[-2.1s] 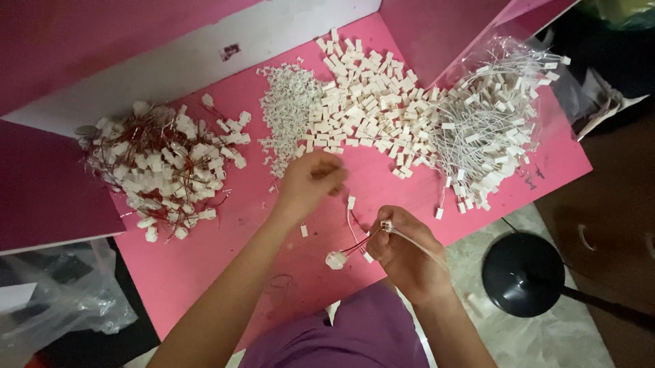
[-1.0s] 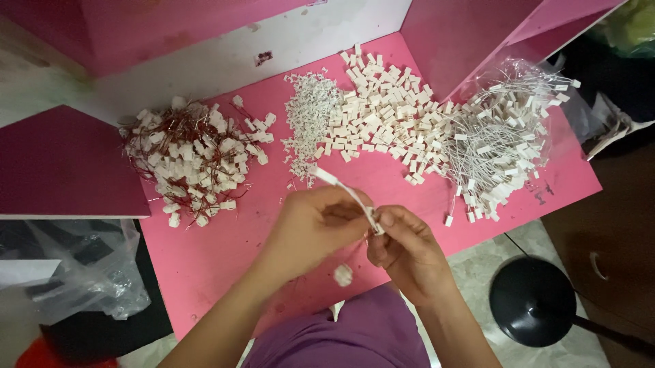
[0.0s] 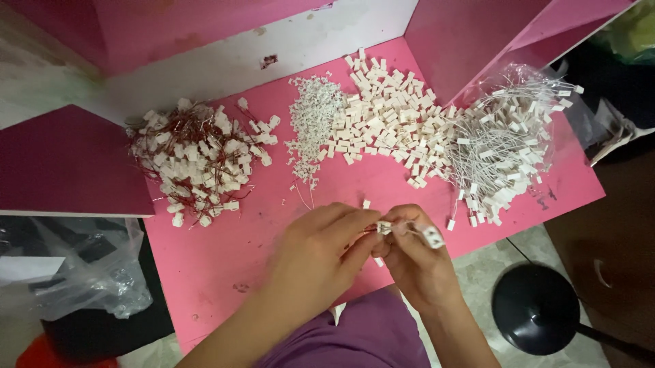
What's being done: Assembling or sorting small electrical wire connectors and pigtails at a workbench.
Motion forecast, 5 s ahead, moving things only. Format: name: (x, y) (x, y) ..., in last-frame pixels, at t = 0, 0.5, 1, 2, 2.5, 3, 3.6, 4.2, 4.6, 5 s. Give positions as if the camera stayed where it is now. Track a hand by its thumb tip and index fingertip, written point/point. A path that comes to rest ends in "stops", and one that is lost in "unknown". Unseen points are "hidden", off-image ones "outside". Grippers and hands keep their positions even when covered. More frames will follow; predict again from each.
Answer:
red and white wire harness with connectors: (384, 228) (376, 234) (359, 243) (351, 231) (208, 286) stops
red and white wire harness with connectors: (369, 227) (369, 227) (369, 227) (350, 224) (221, 280) stops
white two-wire pigtail with plug: (307, 198) (307, 198) (307, 198) (307, 198) (307, 198) (302, 206) (300, 196) (295, 211) (277, 235) (271, 235)
white plastic connector housing: hidden hidden hidden hidden hidden hidden hidden (316, 214) (293, 286) (293, 286)
left hand: (371, 239)/(376, 214) (369, 251)/(372, 230) (355, 265)/(353, 270) (356, 227)/(356, 232) (225, 285)/(213, 278) (320, 223)/(313, 224) (304, 209)/(306, 203) (312, 221)/(313, 224) (301, 242)/(301, 245) (306, 238)/(309, 234)
right hand: (402, 223)/(390, 218) (391, 235)/(389, 230) (376, 245)/(369, 237) (354, 253)/(356, 241) unknown

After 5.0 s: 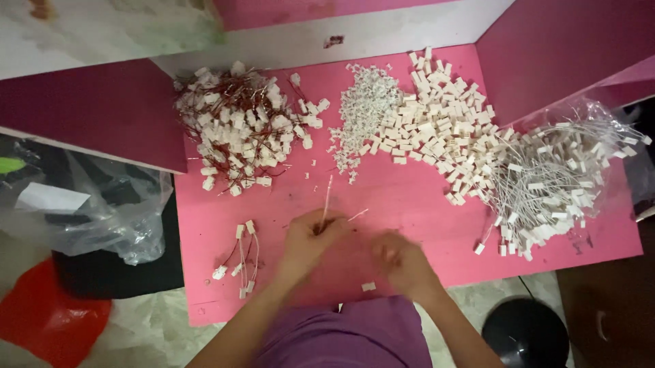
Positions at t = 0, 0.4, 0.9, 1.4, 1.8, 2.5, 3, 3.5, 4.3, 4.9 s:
white two-wire pigtail with plug: (329, 219) (334, 230) (339, 248) (350, 257) (369, 256) (381, 262) (374, 260) (364, 261) (369, 267) (390, 264)
white plastic connector housing: (368, 287) (378, 279) (468, 264) (491, 286) (514, 279) (495, 275) (503, 283) (500, 277) (547, 277) (553, 288)
left hand: (345, 226)/(347, 223) (348, 240)/(348, 237) (364, 261)/(364, 254) (376, 271)/(377, 259) (396, 267)/(390, 263) (398, 267)/(394, 259) (394, 266)/(389, 259) (390, 267)/(387, 254) (370, 235)/(399, 244) (392, 269)/(398, 255)
right hand: (369, 258)/(366, 241) (373, 287)/(372, 273) (418, 258)/(396, 240) (418, 281)/(407, 259) (432, 266)/(417, 250) (421, 260)/(402, 251) (423, 259)/(400, 254) (408, 261)/(395, 249) (455, 249)/(436, 246) (440, 264)/(429, 249)

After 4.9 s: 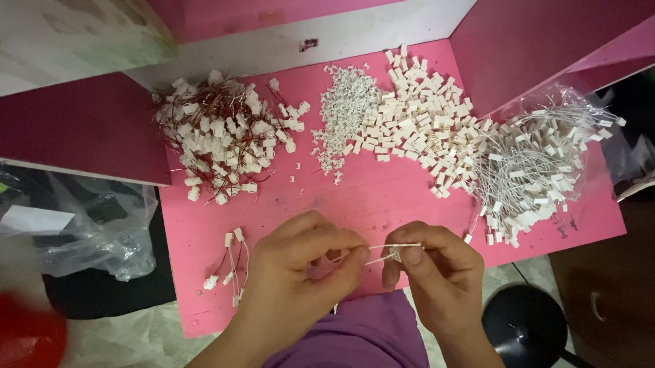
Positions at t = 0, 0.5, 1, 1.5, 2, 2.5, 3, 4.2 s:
white two-wire pigtail with plug: (364, 257) (375, 258) (374, 249) (368, 246) hidden hidden hidden (356, 228)
white plastic connector housing: (396, 252) (398, 239) (386, 241) (375, 245) (366, 246) (371, 246) (375, 246) (382, 222)
left hand: (359, 261)/(363, 246) (368, 259)/(359, 257) (367, 253)/(355, 255) (368, 253)/(361, 248) (356, 251)/(351, 246) (358, 263)/(349, 254) (353, 259)/(347, 251) (336, 179)/(333, 176)
right hand: (409, 252)/(398, 239) (419, 230)/(397, 227) (400, 235)/(389, 227) (385, 237)/(374, 232) (377, 238)/(364, 237) (377, 244)/(370, 240) (386, 237)/(375, 238) (392, 214)/(382, 215)

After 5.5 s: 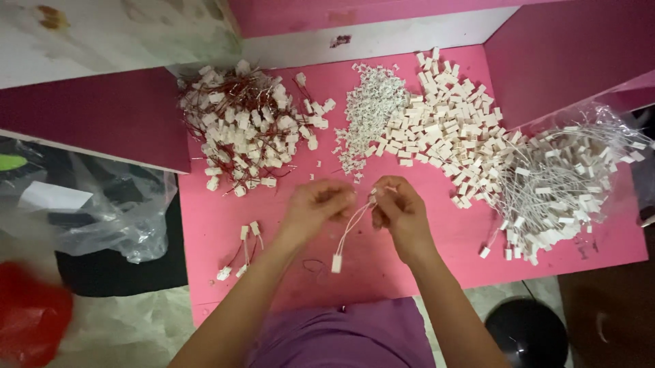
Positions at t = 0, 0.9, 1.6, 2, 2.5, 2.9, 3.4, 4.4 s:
white two-wire pigtail with plug: (348, 230) (363, 209) hidden hidden hidden (337, 262) (343, 234) (332, 240)
white plastic connector housing: (374, 197) (381, 206) (385, 227) (383, 231) (374, 247) (378, 249) (380, 230) (372, 228)
left hand: (347, 195)/(352, 190) (368, 212)/(371, 195) (376, 237)/(381, 216) (374, 241)/(382, 221) (355, 258)/(363, 262) (269, 174)/(272, 168) (321, 141)/(308, 143) (332, 165)/(338, 169)
right hand: (380, 191)/(377, 186) (399, 199)/(391, 201) (401, 216)/(396, 224) (397, 222)/(394, 228) (374, 255)/(366, 242) (383, 243)/(378, 244) (384, 223)/(380, 223) (373, 210)/(363, 209)

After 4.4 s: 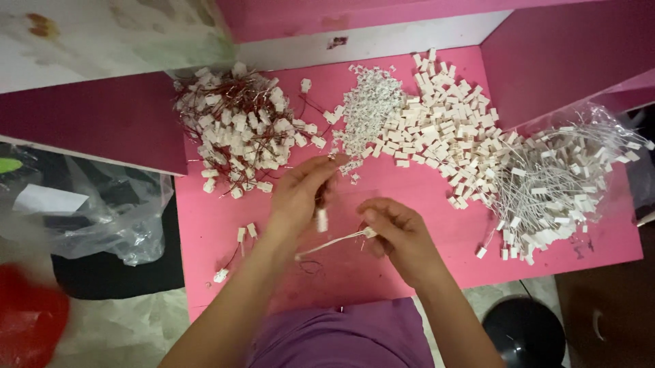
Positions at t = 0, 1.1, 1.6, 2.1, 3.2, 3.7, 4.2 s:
white two-wire pigtail with plug: (330, 243) (380, 249) hidden hidden hidden (370, 245) (343, 204)
white plastic connector housing: (369, 232) (405, 240) (396, 249) (384, 250) (374, 246) (393, 241) (406, 218)
red wire pigtail with white plug: (321, 210) (351, 275) (352, 263) (359, 263) (339, 258) hidden hidden
left hand: (330, 168)/(336, 173) (364, 289)/(369, 270) (358, 269)/(362, 255) (363, 269)/(363, 257) (360, 251)/(356, 246) (356, 258)/(350, 248) (225, 175)/(222, 174)
right hand: (371, 214)/(361, 213) (416, 243)/(403, 226) (414, 233)/(396, 242) (398, 237)/(387, 243) (393, 236)/(373, 241) (405, 245)/(389, 230) (421, 224)/(411, 208)

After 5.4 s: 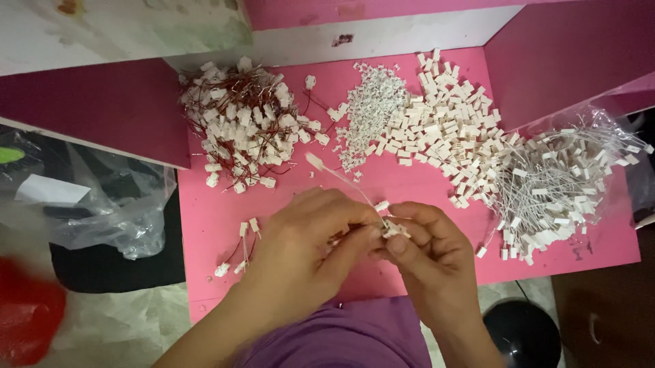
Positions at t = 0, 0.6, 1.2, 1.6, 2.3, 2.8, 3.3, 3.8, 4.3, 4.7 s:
white two-wire pigtail with plug: (348, 183) (345, 186) (356, 188) (354, 169) (345, 190) (349, 187) (353, 183) (369, 215) (409, 192) (407, 182)
white plastic connector housing: (395, 230) (395, 227) (389, 229) (400, 221) (400, 226) (399, 229) (395, 227) (404, 241) (439, 223) (436, 214)
red wire pigtail with white plug: (343, 237) (346, 229) (342, 232) (366, 221) (349, 236) (355, 243) (359, 248) (362, 252) (400, 236) (394, 217)
left hand: (373, 233)/(368, 222) (365, 228)/(363, 218) (370, 233)/(362, 222) (356, 230)/(365, 208) (364, 242)/(358, 231) (375, 245)/(375, 231) (370, 238)/(368, 225) (349, 218)/(359, 216) (360, 182)/(358, 173) (347, 165)/(346, 159)
right hand: (400, 238)/(396, 208) (395, 236)/(388, 215) (390, 239)/(383, 218) (407, 232)/(396, 211) (405, 235)/(393, 214) (400, 237)/(390, 218) (396, 237)/(387, 214) (408, 238)/(395, 229) (451, 229)/(440, 221) (447, 224)/(439, 213)

